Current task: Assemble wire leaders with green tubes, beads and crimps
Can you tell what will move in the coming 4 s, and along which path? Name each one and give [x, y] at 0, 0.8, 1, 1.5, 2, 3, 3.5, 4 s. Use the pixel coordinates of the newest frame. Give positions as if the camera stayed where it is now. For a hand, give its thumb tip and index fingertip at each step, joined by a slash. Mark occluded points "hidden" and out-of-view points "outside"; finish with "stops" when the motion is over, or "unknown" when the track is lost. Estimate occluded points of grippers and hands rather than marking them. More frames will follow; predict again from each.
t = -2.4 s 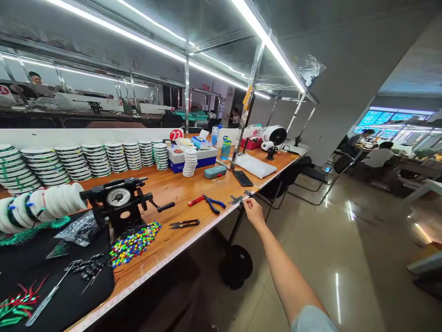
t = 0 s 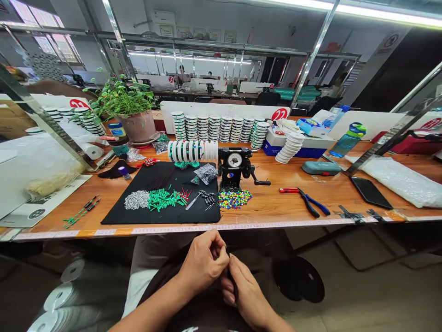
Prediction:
black thread snips: [233, 279] [230, 274] [229, 273] [228, 273] [270, 223] [276, 209] stops
left hand: [223, 250]/[222, 253] [225, 247]/[224, 253] [226, 246]/[226, 253] [227, 246]/[226, 253] [226, 240]/[226, 250] [159, 186]/[160, 189] [149, 184]/[145, 183] [148, 177]/[145, 180]
right hand: [230, 257]/[223, 273] [229, 254]/[218, 266] [228, 253]/[218, 263] [228, 254]/[216, 258] [265, 222]/[260, 231] unknown

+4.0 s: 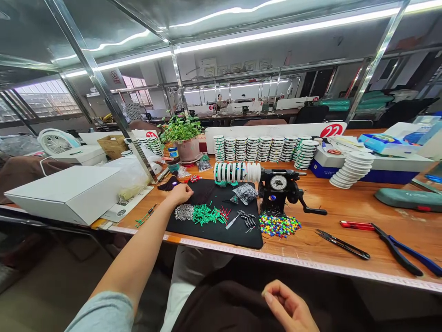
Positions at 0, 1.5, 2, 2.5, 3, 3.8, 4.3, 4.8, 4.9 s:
left hand: [196, 188]/[193, 190] [269, 280]/[262, 276] [270, 280]/[262, 275] [271, 281]/[263, 275] stops

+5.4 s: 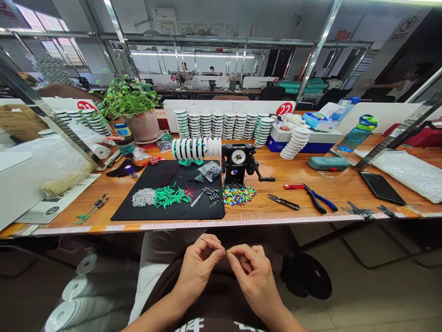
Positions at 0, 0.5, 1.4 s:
right hand: [230, 255]/[227, 258] [233, 250]/[222, 247] [231, 260]/[228, 258]

